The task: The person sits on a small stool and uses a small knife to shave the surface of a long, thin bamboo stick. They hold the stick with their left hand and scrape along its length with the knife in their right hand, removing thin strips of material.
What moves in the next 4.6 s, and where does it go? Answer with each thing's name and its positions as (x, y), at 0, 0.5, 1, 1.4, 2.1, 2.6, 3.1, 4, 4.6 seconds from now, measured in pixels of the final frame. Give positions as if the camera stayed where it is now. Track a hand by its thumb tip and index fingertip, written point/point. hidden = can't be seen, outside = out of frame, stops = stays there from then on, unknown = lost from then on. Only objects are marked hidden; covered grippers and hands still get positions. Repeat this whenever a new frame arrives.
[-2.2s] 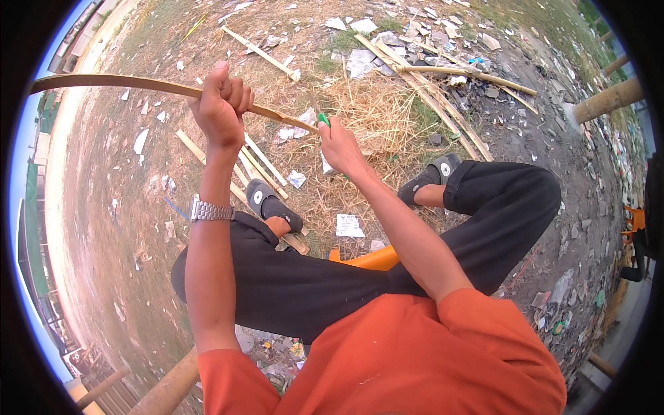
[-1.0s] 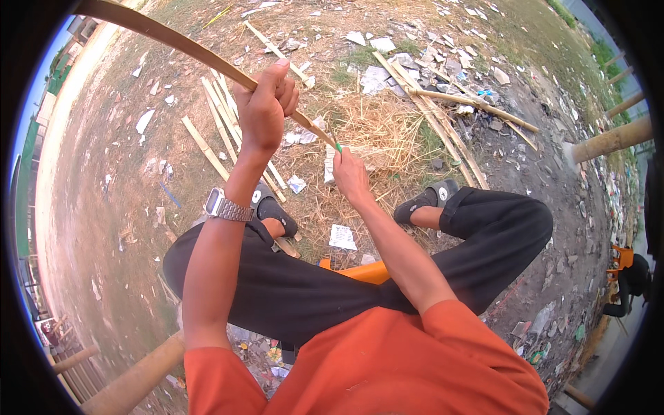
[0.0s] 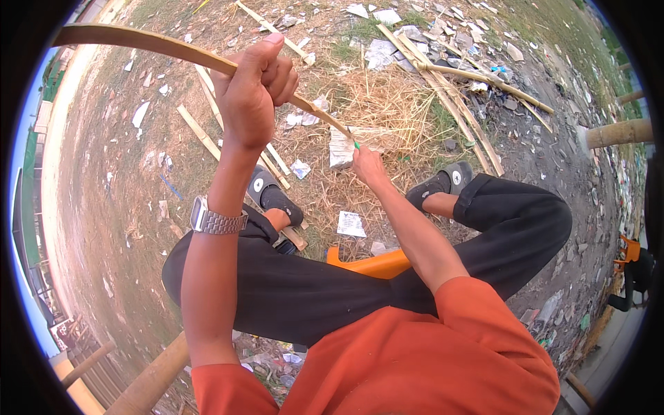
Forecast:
long thin bamboo stick: (215, 63) (217, 56) (204, 53) (197, 70) (196, 76) (199, 83) (191, 85) (172, 83) (174, 89)
small green-handled knife: (356, 145) (355, 145) (325, 107) (323, 118) (325, 129) (335, 139) (332, 138) (324, 133) (329, 134)
left hand: (269, 35)/(247, 84) (267, 30)/(252, 76) (255, 28)/(236, 72) (252, 50)/(229, 91) (249, 50)/(228, 93) (245, 51)/(228, 94) (230, 48)/(224, 93) (210, 44)/(206, 86) (216, 43)/(205, 86)
right hand: (352, 146)/(357, 149) (351, 147)/(356, 151) (334, 113)/(332, 126) (332, 120)/(326, 135) (336, 135)/(329, 153) (338, 140)/(332, 157) (336, 142)/(328, 155) (332, 139)/(331, 154) (334, 137)/(337, 151)

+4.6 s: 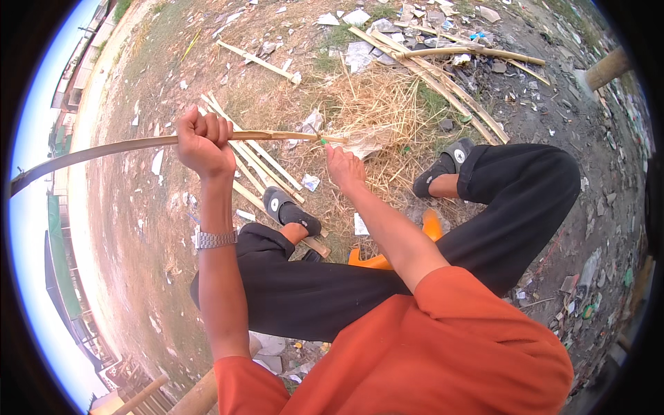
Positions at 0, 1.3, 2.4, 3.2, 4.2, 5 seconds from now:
long thin bamboo stick: (168, 140) (162, 133) (175, 119) stops
small green-handled knife: (324, 142) (339, 149) (326, 142) (324, 138) (328, 138) (338, 140)
left hand: (189, 98)/(191, 132) (181, 101)/(184, 133) (195, 85)/(199, 120) (196, 90)/(198, 126) (197, 85)/(199, 122) (202, 88)/(205, 124)
right hand: (327, 144)/(336, 156) (339, 151)/(344, 163) (329, 141)/(333, 159) (327, 140)/(333, 156) (330, 140)/(336, 156) (341, 145)/(346, 161)

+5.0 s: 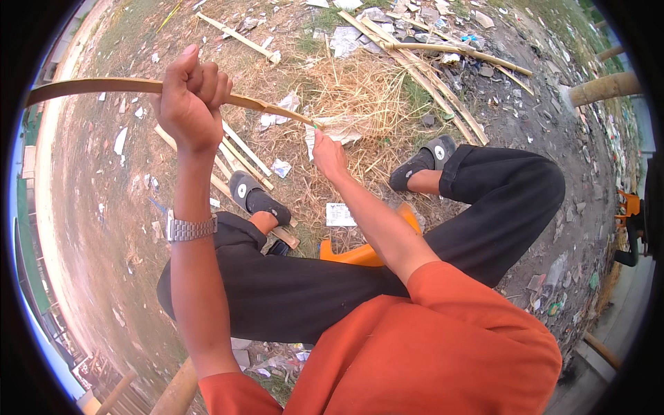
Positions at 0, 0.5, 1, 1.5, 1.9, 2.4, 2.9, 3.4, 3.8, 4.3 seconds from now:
long thin bamboo stick: (153, 86) (158, 76) (150, 76) (140, 97) (148, 76) (155, 70) (148, 96) (144, 79) (158, 75) (154, 89)
small green-handled knife: (316, 127) (317, 125) (310, 134) (308, 129) (312, 144) (309, 129) (320, 129) (320, 122) (318, 136) (341, 118)
left hand: (186, 51)/(183, 96) (195, 44)/(186, 90) (185, 44)/(178, 91) (166, 58)/(167, 99) (176, 43)/(176, 87) (188, 38)/(186, 84) (181, 59)/(179, 111) (177, 45)/(171, 89) (191, 37)/(184, 84) (191, 49)/(185, 98)
right hand: (321, 133)/(323, 150) (320, 131)/(320, 151) (309, 135)/(309, 152) (313, 128)/(314, 146) (321, 133)/(309, 155) (309, 132)/(315, 145) (316, 130)/(327, 138) (323, 123)/(322, 141) (320, 137)/(323, 150) (337, 120)/(348, 125)

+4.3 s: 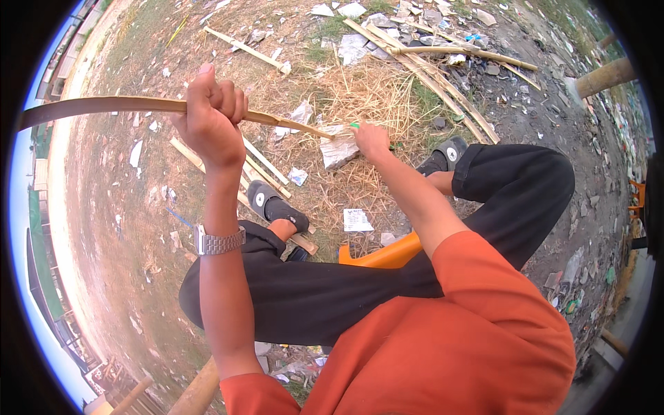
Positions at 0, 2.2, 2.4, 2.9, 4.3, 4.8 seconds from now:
long thin bamboo stick: (174, 105) (183, 94) (181, 92) (184, 94) (182, 101) (186, 99)
small green-handled knife: (355, 127) (325, 138) (327, 134) (346, 155) (332, 145) (377, 147)
left hand: (207, 67)/(204, 113) (225, 69)/(211, 110) (221, 66)/(208, 106) (227, 64)/(212, 107) (232, 74)/(214, 116) (228, 67)/(214, 112)
right hand: (351, 128)/(362, 134) (328, 147)/(334, 147) (329, 145)/(334, 145) (348, 156)/(352, 158) (332, 150)/(336, 152) (354, 143)/(355, 137)

